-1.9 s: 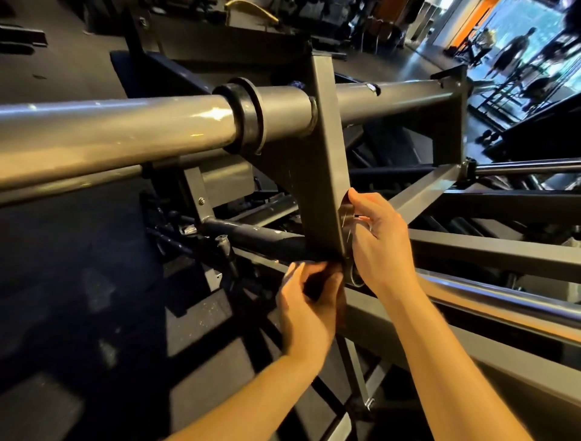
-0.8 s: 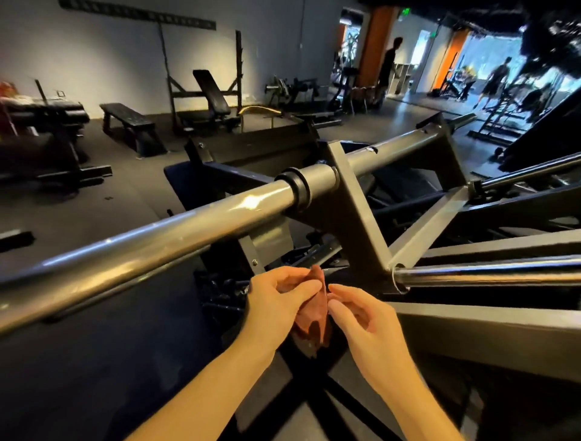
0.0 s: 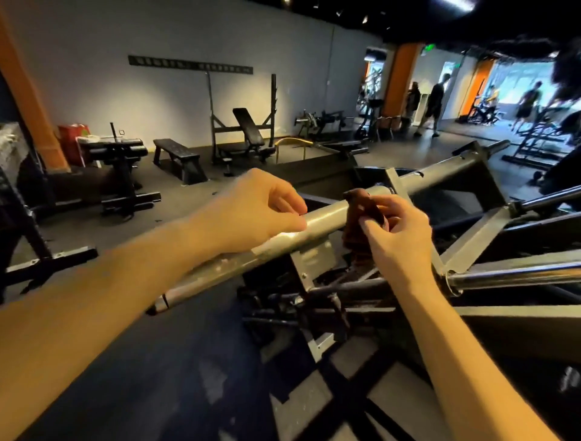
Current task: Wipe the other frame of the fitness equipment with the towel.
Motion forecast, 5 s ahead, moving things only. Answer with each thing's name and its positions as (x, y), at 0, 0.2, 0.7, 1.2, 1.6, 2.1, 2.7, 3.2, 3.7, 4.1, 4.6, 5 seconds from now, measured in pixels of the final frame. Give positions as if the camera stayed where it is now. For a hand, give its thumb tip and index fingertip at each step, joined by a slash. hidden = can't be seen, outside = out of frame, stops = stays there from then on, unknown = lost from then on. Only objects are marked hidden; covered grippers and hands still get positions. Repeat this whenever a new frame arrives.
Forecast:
dark reddish-brown towel: (360, 227) (304, 228) (216, 256) (240, 255) (173, 256) (82, 252) (107, 246) (205, 236) (204, 245) (188, 257) (214, 255) (206, 252)
left hand: (310, 224)/(312, 213) (253, 224)/(259, 212) (204, 256)/(239, 236) (194, 248)/(241, 239) (203, 246)/(218, 231) (89, 234)/(128, 224) (114, 225)/(141, 237) (214, 223)/(225, 202) (198, 247)/(219, 230) (182, 262)/(199, 245) (211, 265)/(224, 238) (200, 260)/(219, 237)
right hand: (364, 217)/(364, 198) (308, 219)/(305, 208) (228, 256)/(218, 234) (249, 245)/(245, 226) (186, 249)/(185, 227) (76, 242)/(92, 221) (98, 246)/(107, 219) (165, 263)/(171, 252) (161, 265)/(167, 254) (163, 260)/(165, 248) (170, 264)/(171, 250) (208, 241)/(219, 238)

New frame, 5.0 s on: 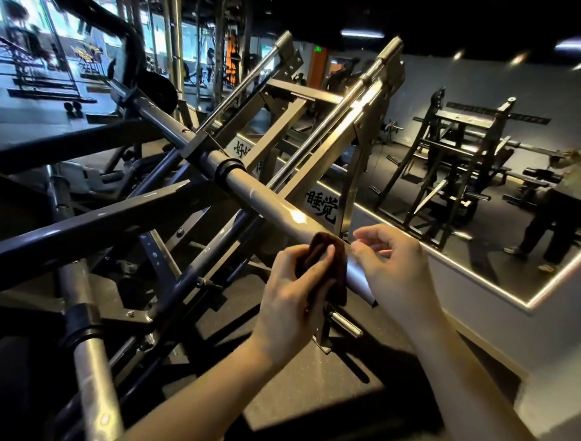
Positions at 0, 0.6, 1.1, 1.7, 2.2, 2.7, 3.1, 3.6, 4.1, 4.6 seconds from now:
dark reddish-brown towel: (329, 268) (292, 229) (245, 186) (261, 203) (253, 201) (280, 253) (216, 275) (181, 305) (106, 339) (76, 373)
left hand: (327, 283)/(327, 246) (289, 241)/(296, 209) (249, 197)/(249, 175) (264, 215)/(264, 186) (250, 208)/(249, 181) (274, 242)/(283, 240) (217, 261)/(215, 239) (174, 311)/(185, 275) (65, 341)/(70, 330) (60, 347)/(63, 332)
right hand: (355, 240)/(353, 232) (319, 241)/(323, 224) (288, 233)/(291, 209) (291, 235)/(288, 205) (292, 237)/(290, 206) (294, 237)/(289, 212) (250, 241)/(244, 238) (183, 297)/(177, 295) (109, 331)/(117, 325) (76, 371)/(91, 362)

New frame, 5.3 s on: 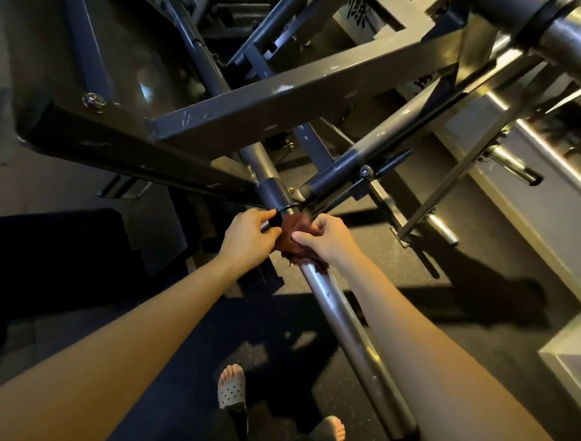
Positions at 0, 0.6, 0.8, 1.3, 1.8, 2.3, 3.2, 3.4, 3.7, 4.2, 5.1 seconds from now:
dark reddish-brown towel: (296, 239) (314, 273) (346, 332) (363, 365) (402, 430) (451, 386) (290, 221) (310, 185) (358, 125) (333, 113) (376, 112)
left hand: (279, 225)/(272, 206) (292, 267)/(295, 239) (313, 292)/(317, 262) (320, 336)/(327, 302) (333, 345)/(329, 302) (323, 354)/(327, 316) (263, 220)/(266, 191) (273, 158)/(282, 133) (316, 63)/(322, 36) (323, 78)/(331, 62) (324, 77)/(336, 59)
right hand: (291, 235)/(308, 236) (304, 268)/(322, 267) (341, 326)/(353, 318) (357, 356)/(370, 351) (386, 416)/(407, 417) (439, 372)/(454, 386) (293, 209)/(292, 207) (320, 170)/(318, 169) (374, 114)/(370, 107) (348, 95)/(359, 86) (392, 93)/(399, 84)

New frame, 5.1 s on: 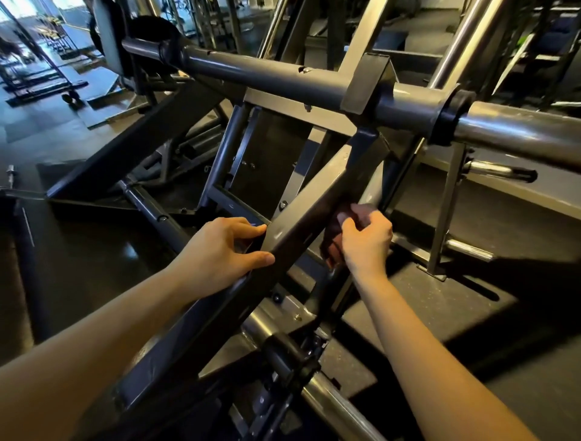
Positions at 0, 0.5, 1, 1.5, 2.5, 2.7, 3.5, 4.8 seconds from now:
dark reddish-brown towel: (340, 236) (336, 236) (372, 188) (373, 191) (333, 232) (298, 271) (203, 403) (230, 283)
left hand: (271, 256)/(276, 226) (272, 256)/(276, 227) (273, 254)/(276, 225) (273, 255)/(278, 225) (262, 261)/(259, 225) (223, 299)/(227, 269) (189, 354)/(194, 325) (132, 421)/(140, 351)
right hand: (346, 214)/(347, 203) (346, 210)/(345, 203) (376, 168)/(381, 156) (382, 170)/(384, 158) (351, 211)/(356, 205) (307, 241)/(309, 233) (208, 357)/(200, 358) (247, 266)/(256, 224)

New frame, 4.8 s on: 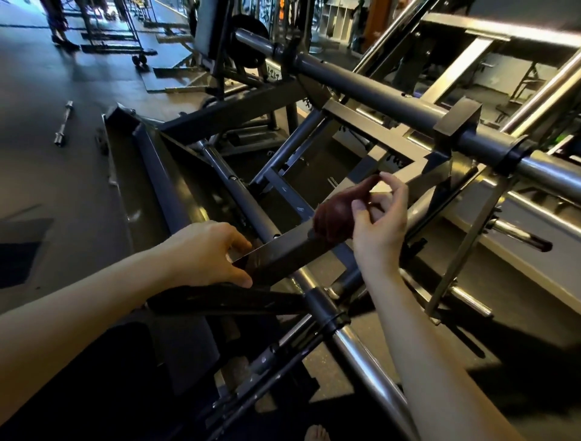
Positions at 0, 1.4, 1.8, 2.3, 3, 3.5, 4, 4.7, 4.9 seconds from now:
dark reddish-brown towel: (340, 214) (273, 230) (272, 240) (321, 220) (388, 178) (367, 192) (370, 186) (429, 161) (405, 172)
left hand: (254, 279)/(256, 243) (225, 284)/(217, 254) (233, 285)/(220, 252) (301, 244)/(291, 218) (307, 242)/(299, 219) (345, 219)/(334, 195) (355, 213)/(347, 193) (368, 208)/(354, 186) (367, 208)/(355, 186)
right hand: (356, 205)/(377, 176) (271, 236)/(278, 225) (266, 249)/(274, 239) (317, 231)/(325, 218) (386, 180)/(393, 173) (363, 199)/(369, 191) (362, 197)/(367, 189) (432, 161)/(433, 160) (403, 177)/(403, 173)

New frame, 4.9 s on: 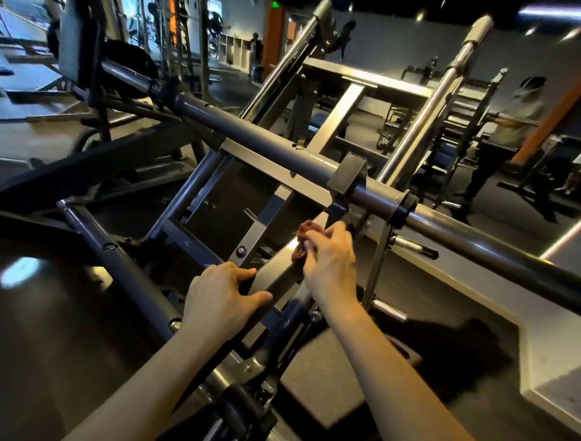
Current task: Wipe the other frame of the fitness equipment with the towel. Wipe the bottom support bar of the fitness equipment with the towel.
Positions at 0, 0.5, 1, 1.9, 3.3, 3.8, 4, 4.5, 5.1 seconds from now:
dark reddish-brown towel: (308, 236) (333, 281) (322, 224) (308, 220) (177, 265) (196, 196) (202, 203) (201, 187) (201, 180)
left hand: (272, 291)/(256, 260) (289, 269)/(274, 244) (322, 215)/(315, 202) (318, 211)/(321, 216) (191, 242)/(194, 235) (188, 179)/(194, 180) (196, 188)/(197, 189) (184, 169)/(190, 164) (186, 151)/(192, 146)
right hand: (307, 243)/(306, 236) (340, 257)/(338, 252) (325, 218)/(339, 191) (310, 234)/(330, 223) (223, 226)/(221, 221) (203, 195)/(204, 194) (212, 195)/(208, 190) (235, 195)/(231, 193) (201, 169)/(202, 175)

